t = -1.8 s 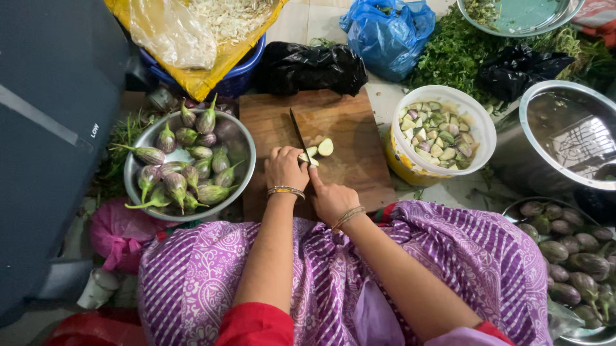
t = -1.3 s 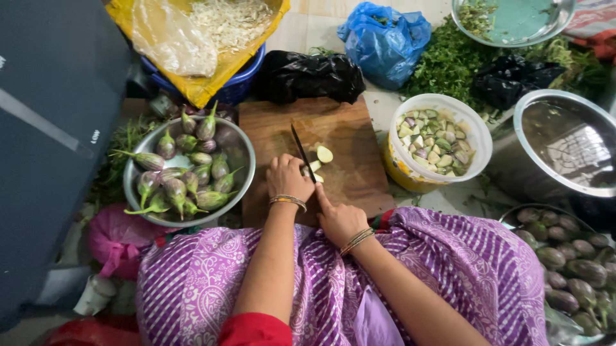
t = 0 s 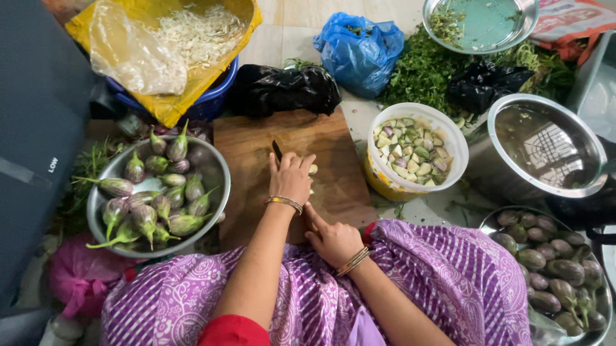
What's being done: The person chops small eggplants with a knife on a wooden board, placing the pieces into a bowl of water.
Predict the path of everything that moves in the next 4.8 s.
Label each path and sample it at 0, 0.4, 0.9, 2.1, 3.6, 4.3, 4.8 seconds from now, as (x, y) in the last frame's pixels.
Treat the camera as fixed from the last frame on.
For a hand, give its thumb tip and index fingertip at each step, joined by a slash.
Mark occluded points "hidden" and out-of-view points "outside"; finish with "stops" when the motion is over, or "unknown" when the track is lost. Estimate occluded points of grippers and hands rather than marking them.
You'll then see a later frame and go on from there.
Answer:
knife with wooden handle: (296, 188) (295, 191) (308, 182) (295, 190) (287, 195) (304, 193) (322, 181)
halved eggplant piece: (288, 171) (288, 171) (288, 171) (265, 186) (264, 185) (261, 171) (259, 163)
cut eggplant chunk: (312, 169) (305, 165) (295, 160) stops
left hand: (311, 181)/(312, 156) (276, 160)/(278, 156) (262, 169)/(250, 152) (280, 181)/(262, 177) (275, 183)/(272, 170) (262, 160)/(256, 147) (258, 163)/(260, 153)
right hand: (309, 234)/(308, 201) (308, 233)/(308, 200) (312, 224)/(318, 193) (304, 234)/(309, 200) (302, 247)/(299, 205) (326, 213)/(313, 200) (336, 206)/(328, 190)

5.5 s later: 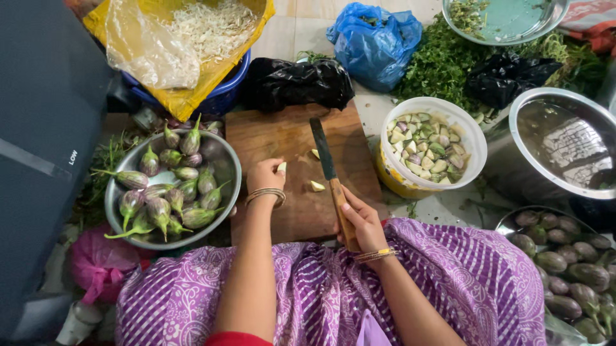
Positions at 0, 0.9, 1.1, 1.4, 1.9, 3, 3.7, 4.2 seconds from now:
knife with wooden handle: (331, 177) (327, 178) (325, 179) (322, 180) (352, 176) (347, 172) (317, 186) (314, 177)
halved eggplant piece: (281, 169) (275, 151) (276, 158) (226, 136) hidden hidden hidden hidden
cut eggplant chunk: (316, 154) hidden hidden hidden hidden (316, 181) (311, 179) hidden
left hand: (284, 169)/(282, 158) (282, 160)/(271, 141) (278, 165)/(270, 142) (251, 142)/(208, 127) (333, 186)/(327, 158) (315, 187)/(308, 166) (306, 180)/(304, 177) (306, 176)/(304, 174)
right hand: (343, 205)/(337, 187) (332, 212)/(338, 187) (329, 215)/(336, 188) (328, 216)/(334, 189) (346, 206)/(356, 185) (340, 200)/(349, 180) (326, 225)/(325, 197) (323, 215)/(319, 184)

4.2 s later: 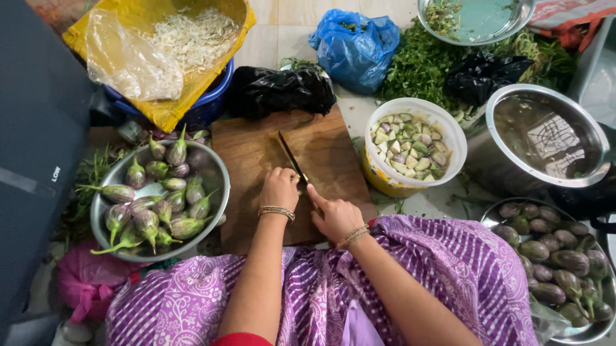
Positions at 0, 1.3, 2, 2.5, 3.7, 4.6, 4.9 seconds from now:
knife with wooden handle: (304, 179) (318, 193) (337, 184) (340, 188) (322, 186) (320, 171) (348, 170)
small green-purple eggplant: (157, 169) (157, 169) (157, 169) (157, 169) (303, 173) (297, 169) (291, 164)
left hand: (297, 179)/(295, 176) (373, 138)/(375, 114) (251, 221)/(246, 218) (248, 174)/(233, 158) (303, 185)/(301, 166) (306, 175)/(298, 158) (301, 171)/(285, 147)
right hand: (315, 215)/(309, 186) (314, 219)/(319, 192) (330, 214)/(337, 187) (335, 214)/(344, 190) (326, 219)/(331, 189) (328, 204)/(326, 176) (344, 199)/(352, 174)

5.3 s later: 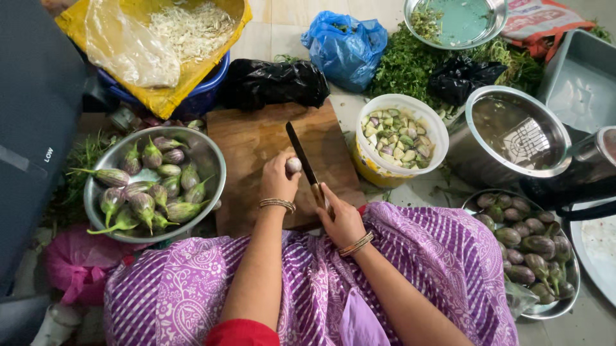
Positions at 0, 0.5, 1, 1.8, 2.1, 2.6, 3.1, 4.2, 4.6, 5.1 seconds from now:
knife with wooden handle: (312, 178) (320, 170) (316, 171) (317, 166) (317, 168) (313, 166) (315, 170) (319, 173) (314, 173) (310, 180)
small green-purple eggplant: (293, 165) (299, 164) (298, 164) (304, 169) (302, 167) (299, 166) (296, 164) (302, 165) (300, 163) (298, 163)
left hand: (300, 176)/(292, 157) (305, 173)/(298, 154) (304, 167)/(297, 154) (306, 173)/(305, 162) (305, 175)/(302, 164) (307, 169)/(298, 161) (306, 168)/(294, 161) (304, 171)/(300, 161) (301, 170)/(297, 159) (299, 165)/(292, 157)
right hand: (319, 210)/(324, 182) (327, 202)/(332, 174) (324, 202)/(325, 175) (324, 197)/(323, 170) (326, 198)/(326, 172) (323, 198)/(321, 171) (326, 206)/(324, 177) (328, 206)/(326, 179) (324, 207)/(323, 180) (321, 213)/(318, 186)

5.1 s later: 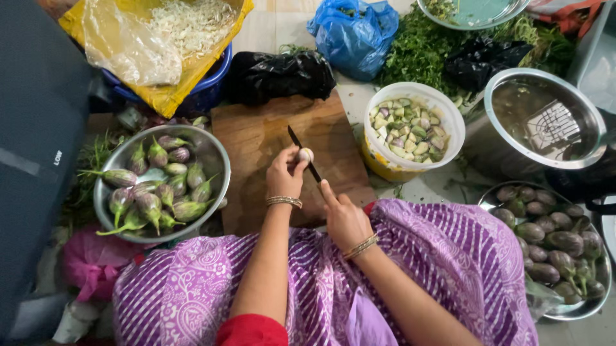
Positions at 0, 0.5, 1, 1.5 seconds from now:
knife with wooden handle: (316, 175) (313, 173) (306, 165) (305, 177)
small green-purple eggplant: (303, 157) (302, 155) (302, 154) (289, 154)
left hand: (304, 159)/(297, 151) (303, 164)/(295, 149) (302, 161)/(293, 148) (291, 159)/(283, 145)
right hand: (327, 208)/(324, 181) (324, 202)/(321, 176) (318, 198)/(314, 171) (317, 218)/(315, 185)

